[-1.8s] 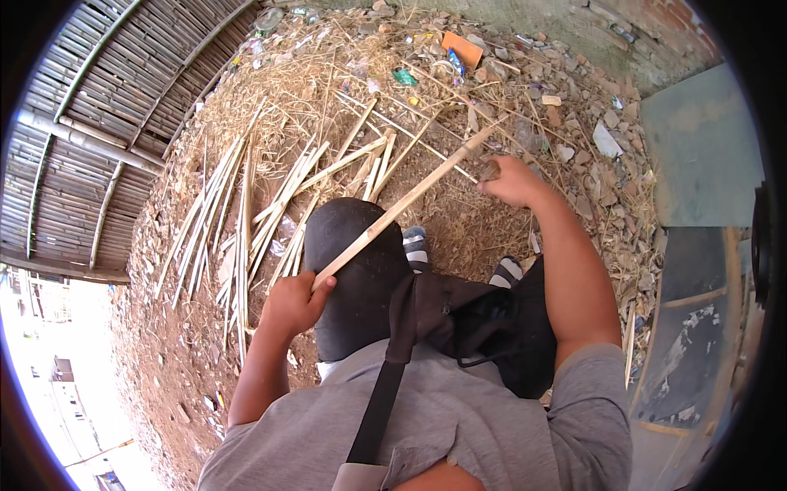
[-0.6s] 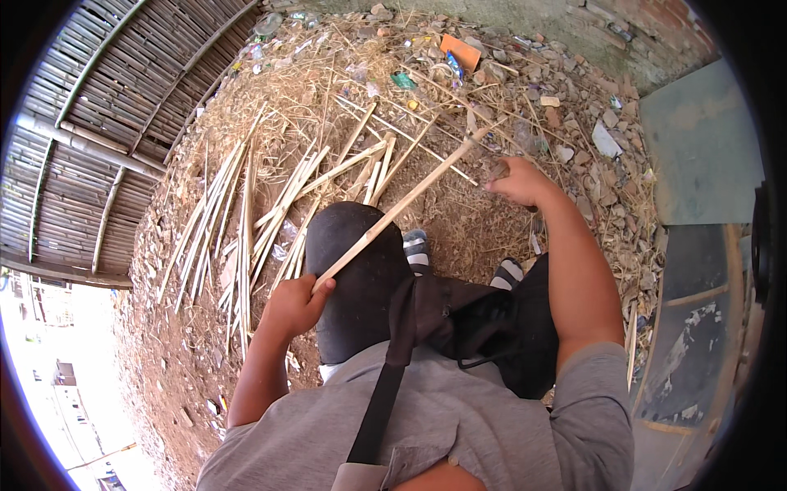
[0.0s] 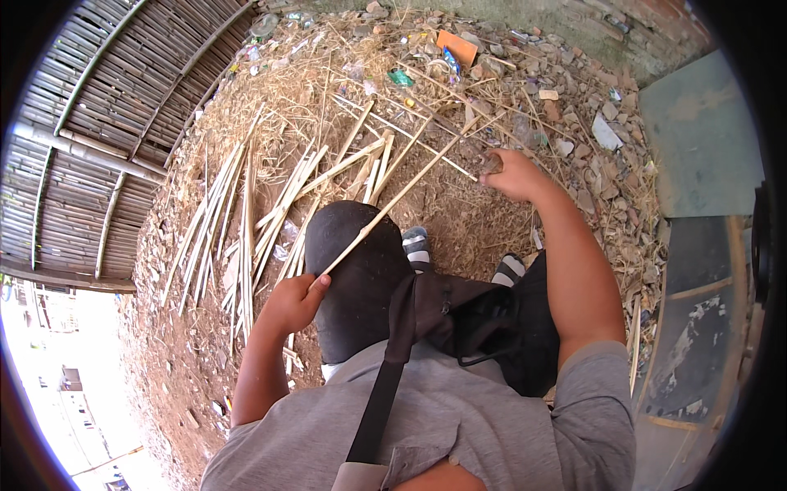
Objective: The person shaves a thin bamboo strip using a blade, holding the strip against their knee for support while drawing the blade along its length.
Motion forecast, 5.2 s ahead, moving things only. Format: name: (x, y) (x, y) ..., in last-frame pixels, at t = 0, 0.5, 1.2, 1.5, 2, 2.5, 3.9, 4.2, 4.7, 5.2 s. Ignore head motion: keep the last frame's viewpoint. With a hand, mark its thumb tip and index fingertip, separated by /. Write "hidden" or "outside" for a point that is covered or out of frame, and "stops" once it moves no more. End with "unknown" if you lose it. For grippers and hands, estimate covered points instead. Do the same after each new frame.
machete with wooden handle: (446, 125) (424, 148) (455, 122) (382, 199) (411, 167) (446, 135) (411, 172) (446, 137) (392, 190) (404, 177)
right hand: (480, 179)/(488, 156) (474, 194)/(477, 177) (485, 173)/(493, 161) (450, 218)/(453, 200) (464, 204)/(469, 187) (488, 188)/(494, 173) (462, 213)/(465, 188) (482, 191)/(488, 168) (458, 217)/(461, 199) (458, 216)/(460, 192)

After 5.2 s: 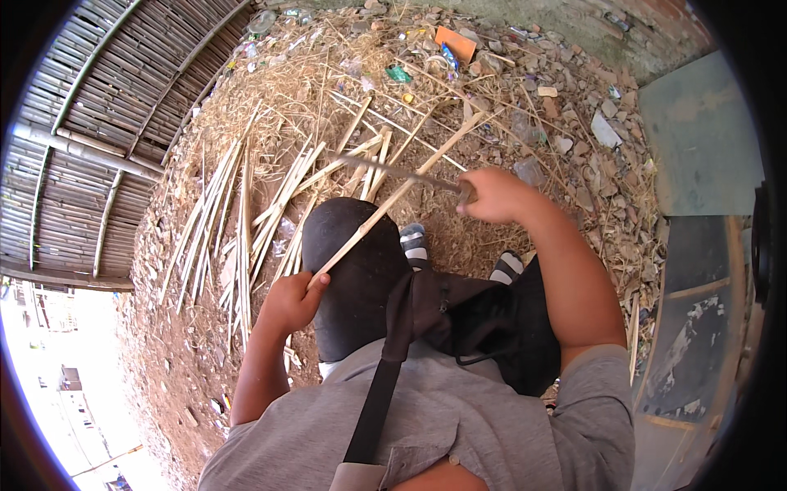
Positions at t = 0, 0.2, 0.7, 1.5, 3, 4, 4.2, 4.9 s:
machete with wooden handle: (403, 173) (398, 180) (406, 165) (389, 184) (466, 127) (393, 182) (440, 145) (455, 128)
right hand: (458, 212)/(461, 189) (460, 213)/(463, 190) (460, 205)/(462, 182) (457, 216)/(455, 190) (500, 181)/(506, 163) (461, 212)/(463, 192) (483, 190)/(486, 177) (482, 180)/(487, 166)

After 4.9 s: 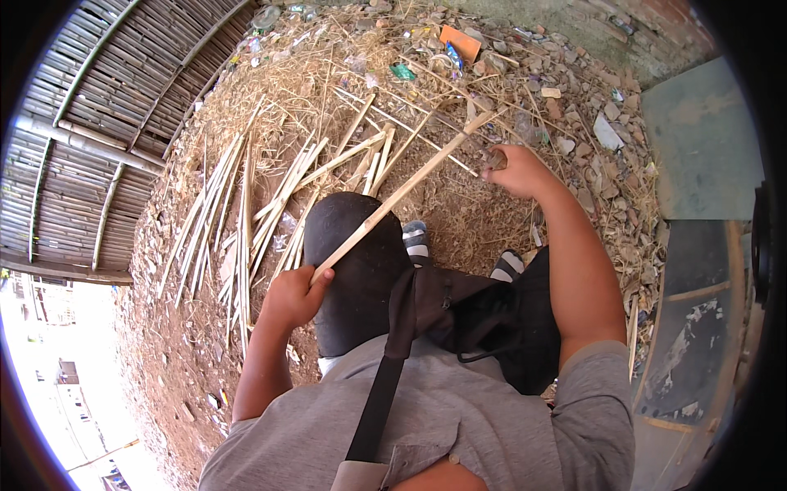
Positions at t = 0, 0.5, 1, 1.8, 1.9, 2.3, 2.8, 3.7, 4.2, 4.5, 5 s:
machete with wooden handle: (456, 126) (417, 147) (379, 192) (443, 119) (449, 117) (386, 185) (389, 179) (429, 137) (381, 195) (447, 116) (409, 158)
right hand: (482, 178)/(488, 164) (462, 188)/(470, 177) (445, 211)/(451, 196) (480, 172)/(488, 161) (482, 169)/(489, 157) (452, 207)/(457, 195) (451, 209)/(455, 193) (477, 183)/(483, 172) (449, 213)/(449, 194) (479, 173)/(489, 156) (463, 197)/(467, 181)

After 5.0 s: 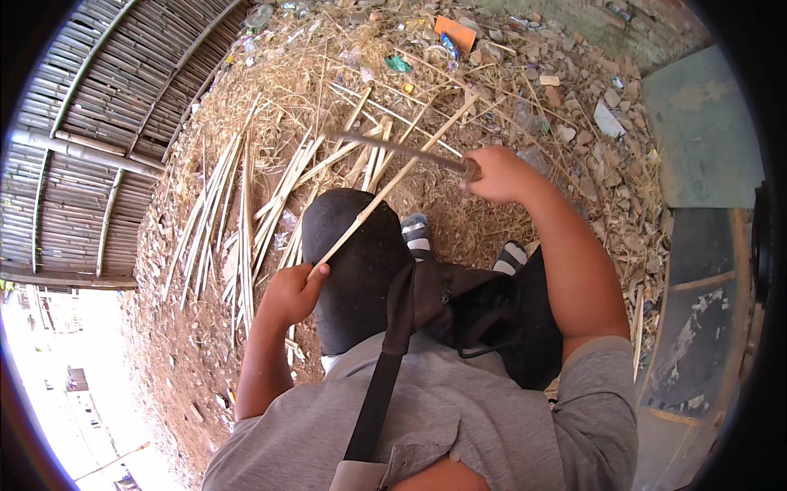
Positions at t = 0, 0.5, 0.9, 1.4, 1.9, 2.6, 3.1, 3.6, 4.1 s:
machete with wooden handle: (407, 150) (376, 186) (434, 117) (451, 107) (401, 151) (427, 133) (384, 182) (401, 160) (460, 111)
right hand: (463, 188)/(467, 172) (449, 202)/(447, 185) (470, 168)/(477, 153) (482, 159)/(492, 142) (462, 190)/(465, 176) (477, 180)/(481, 159) (455, 203)/(458, 185) (460, 198)/(462, 175) (486, 166)/(493, 146)

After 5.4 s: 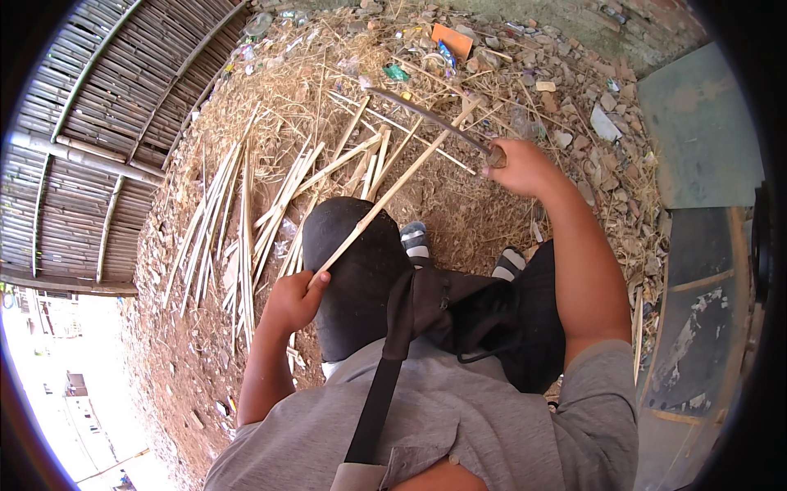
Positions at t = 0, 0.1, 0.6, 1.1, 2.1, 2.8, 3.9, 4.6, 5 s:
machete with wooden handle: (439, 119) (423, 141) (449, 121) (388, 183) (427, 131) (407, 155) (445, 115) (466, 114) (370, 204)
right hand: (485, 174)/(491, 160) (472, 187)/(476, 171) (484, 172)/(490, 151) (455, 208)/(458, 190) (475, 181)/(481, 166) (460, 195)/(467, 181) (475, 174)/(483, 155) (488, 164)/(496, 150) (441, 220)/(447, 203)

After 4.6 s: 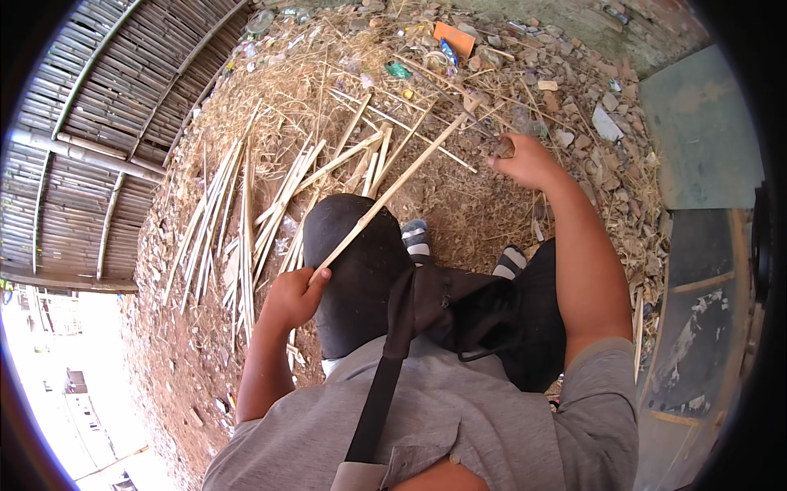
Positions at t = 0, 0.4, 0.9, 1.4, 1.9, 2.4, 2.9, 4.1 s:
machete with wooden handle: (467, 113) (370, 202) (419, 138) (450, 113) (402, 170) (385, 191) (428, 142) (463, 114)
right hand: (489, 163)/(497, 149) (442, 218)/(448, 202) (462, 187)/(470, 172) (479, 167)/(490, 147) (463, 202)/(467, 186) (455, 217)/(455, 196) (477, 188)/(482, 169) (481, 167)/(491, 151)

